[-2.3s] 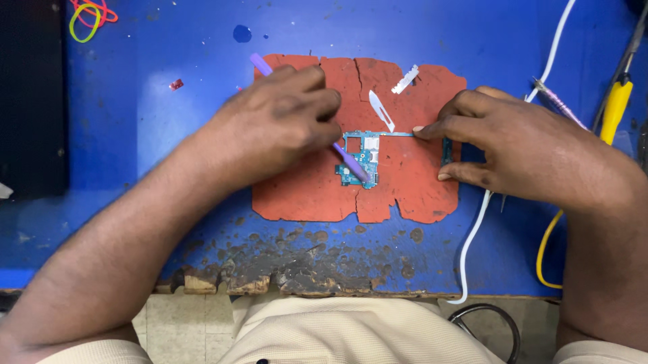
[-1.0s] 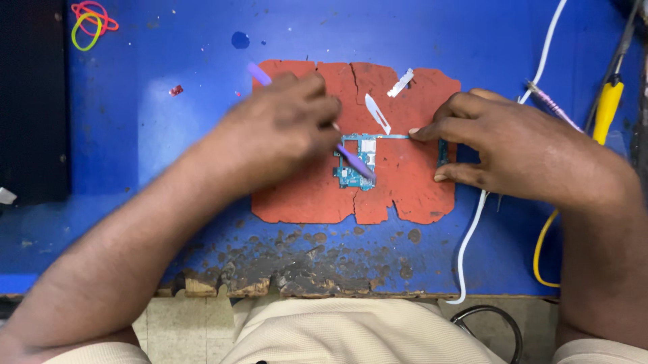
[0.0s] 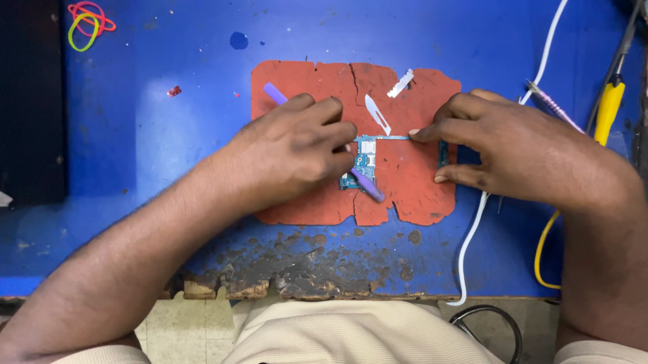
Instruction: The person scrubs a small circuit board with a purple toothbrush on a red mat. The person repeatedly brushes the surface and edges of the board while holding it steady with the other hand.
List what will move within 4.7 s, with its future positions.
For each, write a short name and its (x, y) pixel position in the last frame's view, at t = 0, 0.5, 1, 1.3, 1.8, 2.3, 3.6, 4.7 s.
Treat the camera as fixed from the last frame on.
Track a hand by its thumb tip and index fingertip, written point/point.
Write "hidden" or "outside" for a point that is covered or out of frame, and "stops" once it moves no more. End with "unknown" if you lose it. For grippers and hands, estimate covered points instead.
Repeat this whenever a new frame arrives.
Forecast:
purple toothbrush: (325, 144) (315, 129) (314, 129) (315, 131) (292, 105) (317, 110) (427, 156) (426, 164)
left hand: (326, 163)/(324, 155) (317, 162)/(327, 150) (323, 160)/(329, 151) (320, 163)/(327, 154) (289, 134)/(291, 129) (288, 116)/(303, 105) (340, 111)/(348, 105) (340, 139)/(350, 130)
right hand: (447, 181)/(427, 139) (446, 179)/(426, 140) (446, 179)/(425, 139) (447, 179)/(427, 140) (447, 178)/(428, 142) (448, 178)/(431, 140) (460, 167)/(451, 156) (455, 174)/(441, 163)

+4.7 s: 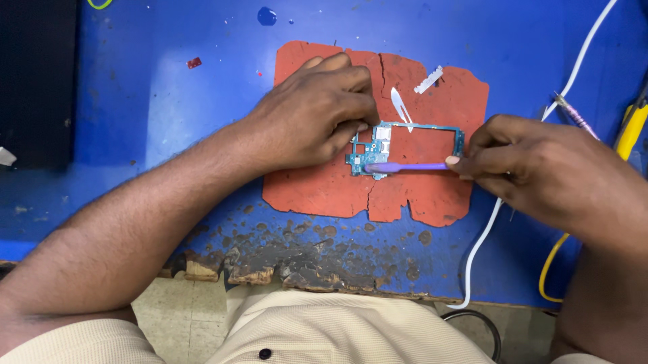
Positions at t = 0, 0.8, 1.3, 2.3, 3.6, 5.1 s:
purple toothbrush: (439, 166) (416, 167) (441, 163) (446, 163) (442, 162) (413, 173)
right hand: (468, 179)/(455, 167) (467, 185)/(441, 171) (466, 179)/(451, 163) (473, 178)/(461, 163) (470, 179)/(456, 164) (459, 191)/(452, 184)

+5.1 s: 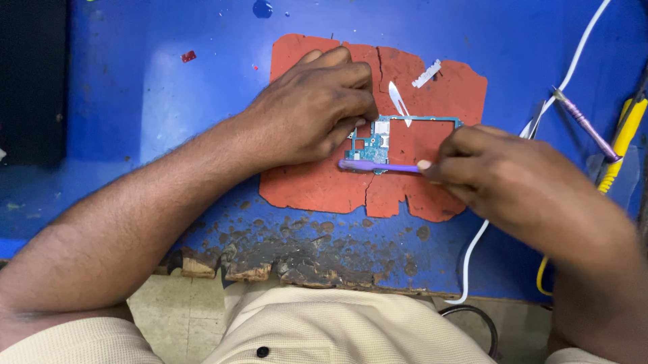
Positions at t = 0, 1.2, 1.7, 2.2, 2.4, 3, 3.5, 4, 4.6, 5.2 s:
purple toothbrush: (414, 169) (416, 161) (439, 159) (415, 160) (439, 157) (439, 165) (415, 170) (448, 170) (438, 166) (426, 166)
right hand: (460, 187)/(454, 180) (454, 180)/(435, 167) (461, 181)/(450, 166) (457, 180)/(438, 166) (455, 177)/(446, 165) (461, 185)/(447, 170) (463, 190)/(449, 175) (467, 188)/(453, 177) (453, 182)/(444, 170) (452, 188)/(441, 170)

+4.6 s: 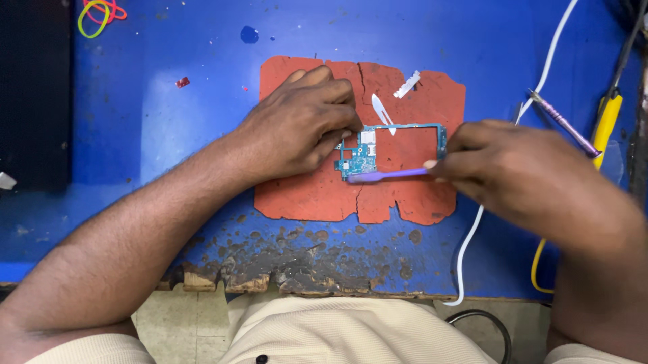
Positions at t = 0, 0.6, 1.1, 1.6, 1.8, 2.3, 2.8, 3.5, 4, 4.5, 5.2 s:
purple toothbrush: (422, 171) (411, 172) (408, 170) (418, 173) (400, 172) (426, 170) (400, 175) (407, 173) (412, 164) (409, 166) (422, 173)

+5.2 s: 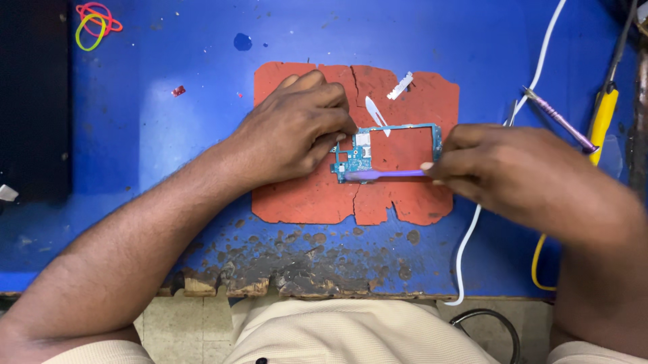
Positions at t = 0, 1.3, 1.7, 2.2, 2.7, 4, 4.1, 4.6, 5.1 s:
purple toothbrush: (419, 173) (409, 173) (420, 171) (397, 174) (423, 169) (416, 166) (421, 164) (397, 174) (410, 171)
right hand: (443, 192)/(429, 176) (438, 191)/(421, 177) (438, 189)/(429, 181) (434, 192)/(416, 177) (444, 183)/(431, 173) (438, 186)/(426, 171) (442, 184)/(433, 169) (431, 192)/(411, 175) (433, 191)/(425, 179)

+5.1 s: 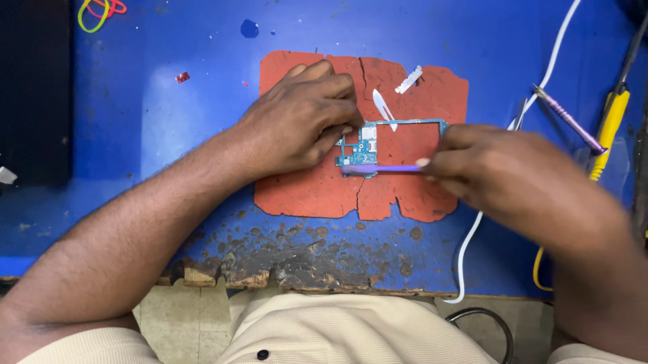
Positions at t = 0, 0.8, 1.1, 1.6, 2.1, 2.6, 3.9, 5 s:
purple toothbrush: (416, 168) (407, 171) (401, 173) (422, 159) (402, 167) (420, 162) (432, 133) (423, 155)
right hand: (439, 189)/(431, 176) (434, 191)/(422, 175) (438, 192)/(425, 177) (446, 178)/(433, 167) (439, 188)/(420, 170) (433, 179)/(426, 166) (459, 144)/(460, 124) (442, 169)/(430, 159)

